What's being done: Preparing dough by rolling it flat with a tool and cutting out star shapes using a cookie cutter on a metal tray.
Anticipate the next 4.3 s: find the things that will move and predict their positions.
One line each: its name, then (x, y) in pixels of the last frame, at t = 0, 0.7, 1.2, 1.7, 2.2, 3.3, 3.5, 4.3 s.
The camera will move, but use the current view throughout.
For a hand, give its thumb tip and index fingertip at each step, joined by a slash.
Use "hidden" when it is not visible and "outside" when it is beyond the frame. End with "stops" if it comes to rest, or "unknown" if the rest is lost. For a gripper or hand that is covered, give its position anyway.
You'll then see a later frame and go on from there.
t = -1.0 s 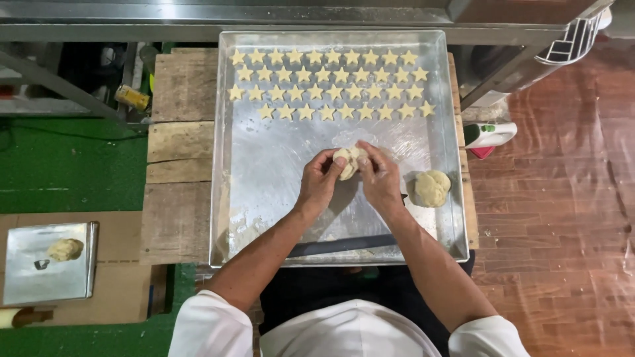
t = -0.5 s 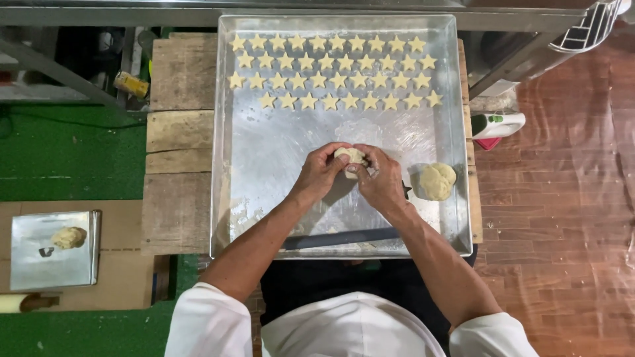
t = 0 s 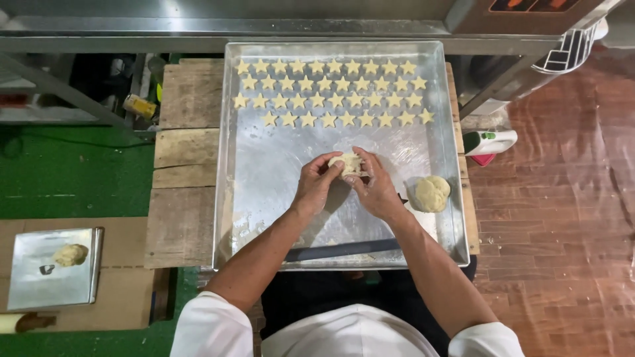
left hand: (343, 164)/(343, 156) (347, 171)/(346, 153) (347, 166)/(350, 161) (351, 174)/(347, 151) (349, 168)/(343, 167) (351, 183)/(346, 169) (342, 177)/(340, 189) (337, 164)/(342, 163)
right hand: (350, 176)/(359, 147) (356, 166)/(357, 151) (352, 173)/(353, 154) (359, 164)/(361, 156) (344, 175)/(353, 155) (353, 178)/(361, 164) (358, 188)/(355, 157) (344, 178)/(354, 164)

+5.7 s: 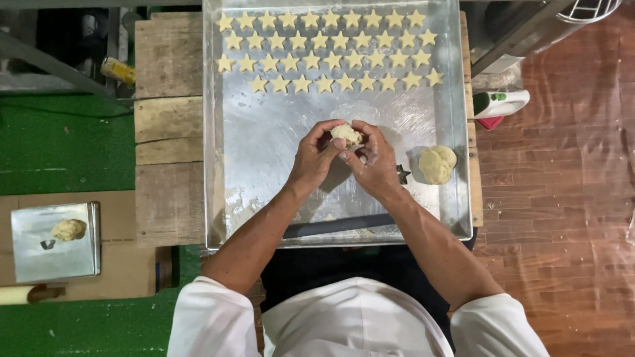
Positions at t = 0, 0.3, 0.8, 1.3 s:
small piece of pale dough: (345, 136) (348, 140) (352, 141) (347, 149)
left hand: (345, 141)/(344, 124) (349, 149)/(347, 130) (351, 155)/(355, 140) (338, 136)/(340, 141)
right hand: (341, 152)/(357, 121) (357, 149)/(358, 134) (354, 146)/(358, 127) (351, 153)/(356, 141)

